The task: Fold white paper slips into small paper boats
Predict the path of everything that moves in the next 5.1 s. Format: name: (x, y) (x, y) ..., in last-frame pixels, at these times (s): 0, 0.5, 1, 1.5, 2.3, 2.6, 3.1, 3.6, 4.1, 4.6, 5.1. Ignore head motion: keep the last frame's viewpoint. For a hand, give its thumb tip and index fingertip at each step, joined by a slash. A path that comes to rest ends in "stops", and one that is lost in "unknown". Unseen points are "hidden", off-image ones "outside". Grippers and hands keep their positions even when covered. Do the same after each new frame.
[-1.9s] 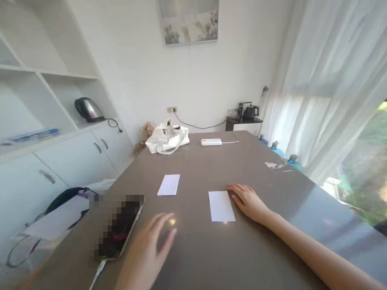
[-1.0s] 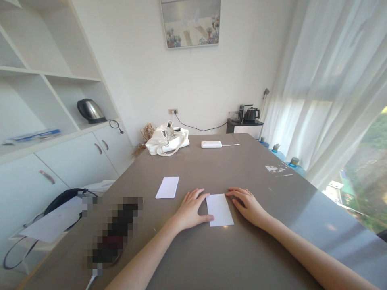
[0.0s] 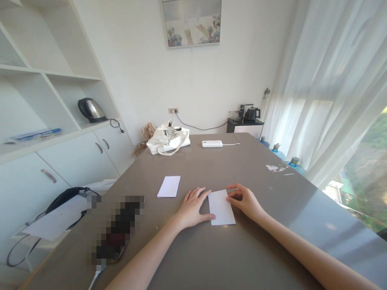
left hand: (216, 219)/(211, 191) (214, 200)/(214, 200) (212, 197)/(212, 198) (213, 199)/(213, 198) (216, 199)/(214, 201) (219, 201)/(215, 203) (221, 201)/(222, 205) (217, 199)/(221, 204) (223, 207)/(222, 197) (224, 205)/(223, 201) (224, 206)/(223, 203)
right hand: (228, 198)/(228, 190) (229, 193)/(230, 190) (225, 201)/(221, 198) (229, 198)/(223, 200) (224, 199)/(224, 205) (222, 200)/(224, 207) (224, 199)/(224, 206) (227, 206)/(220, 203) (223, 204)/(224, 207) (225, 198)/(222, 203) (224, 200)/(223, 205)

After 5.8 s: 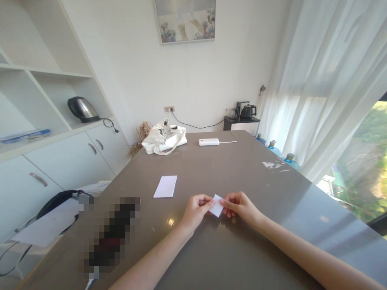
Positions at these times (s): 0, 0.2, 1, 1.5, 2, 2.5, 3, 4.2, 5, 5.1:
white paper slip: (216, 205) (216, 211) (215, 202) (214, 203) (221, 209) (222, 205) (219, 206) (220, 204) (224, 207) (224, 207)
left hand: (218, 200)/(216, 204) (218, 200)/(217, 206) (212, 193)/(212, 199) (213, 194)/(213, 199) (219, 198)/(219, 204) (219, 198)/(221, 199) (220, 201)/(219, 197) (214, 196)/(213, 197) (221, 204)/(218, 203) (221, 205)/(217, 205)
right hand: (220, 202)/(224, 211) (219, 206)/(224, 215) (216, 205)/(222, 219) (218, 201)/(220, 218) (222, 198)/(226, 216) (222, 195)/(220, 194) (222, 197)/(219, 196) (223, 197)/(220, 199) (222, 196)/(222, 203) (221, 196)/(222, 204)

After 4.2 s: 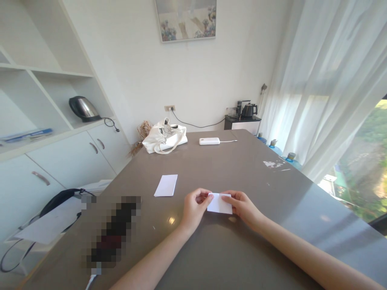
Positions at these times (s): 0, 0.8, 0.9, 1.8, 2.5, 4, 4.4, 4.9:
white paper slip: (220, 204) (224, 206) (224, 206) (224, 210) (224, 211) (221, 209) (221, 210) (217, 212)
left hand: (214, 195)/(212, 196) (220, 204)/(217, 202) (221, 204)/(216, 204) (221, 206)/(219, 210) (223, 207)/(219, 211) (222, 204)/(217, 213) (220, 201)/(219, 210) (220, 201)/(216, 210)
right hand: (222, 196)/(219, 199) (221, 195)/(221, 203) (221, 195)/(221, 203) (218, 200)/(219, 206) (219, 201)/(219, 206) (220, 197)/(218, 203) (221, 199)/(220, 202) (221, 202)/(223, 207)

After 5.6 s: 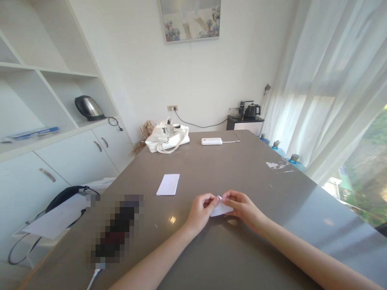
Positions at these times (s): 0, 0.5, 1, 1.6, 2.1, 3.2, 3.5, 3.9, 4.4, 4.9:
white paper slip: (221, 208) (221, 209) (219, 210) (220, 213) (221, 214) (218, 207) (218, 207) (223, 203) (222, 201) (223, 199)
left hand: (220, 198)/(221, 206) (222, 198)/(221, 204) (219, 198)/(219, 202) (218, 199)/(217, 204) (219, 200)/(219, 205) (215, 195)/(214, 200) (215, 195)/(214, 199) (220, 200)/(220, 208) (226, 211)/(223, 197) (220, 203)/(220, 202)
right hand: (223, 199)/(224, 200) (222, 200)/(226, 204) (220, 201)/(220, 209) (217, 205)/(220, 212) (218, 202)/(221, 213) (221, 197)/(222, 213) (222, 195)/(222, 213) (223, 196)/(222, 204) (223, 195)/(222, 201) (221, 205)/(217, 191)

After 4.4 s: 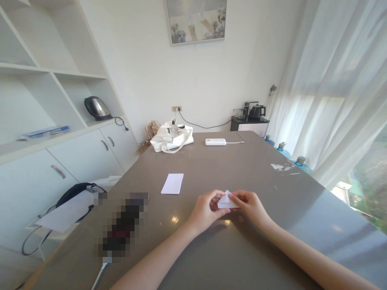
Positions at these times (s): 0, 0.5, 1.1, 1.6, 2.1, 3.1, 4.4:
left hand: (231, 211)/(228, 197) (224, 203)/(225, 202) (222, 200)/(223, 204) (225, 203)/(227, 203) (226, 203)/(226, 201) (220, 197)/(222, 197) (221, 199)/(221, 198)
right hand: (228, 195)/(226, 201) (226, 205)/(221, 191) (226, 201)/(227, 203) (228, 199)/(231, 195) (229, 198)/(232, 195) (232, 196)/(226, 183) (228, 199)/(226, 200)

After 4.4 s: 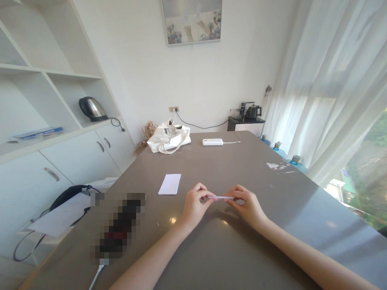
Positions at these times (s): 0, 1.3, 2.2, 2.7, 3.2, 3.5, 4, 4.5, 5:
white paper slip: (220, 197) (221, 201) (223, 194) (223, 195) (225, 196) (226, 199) (228, 204) (228, 207) (222, 200)
left hand: (218, 198)/(217, 197) (219, 196)/(221, 202) (225, 203)/(226, 199) (225, 201)/(223, 198) (223, 203)/(226, 201) (222, 201)/(224, 196) (225, 204)/(225, 199) (225, 205)/(227, 203) (219, 197)/(220, 197)
right hand: (224, 198)/(222, 199) (226, 195)/(226, 205) (225, 197)/(226, 194) (225, 198)/(225, 193) (225, 197)/(224, 195) (226, 197)/(222, 192) (225, 201)/(222, 194) (223, 206)/(224, 198) (227, 197)/(229, 205)

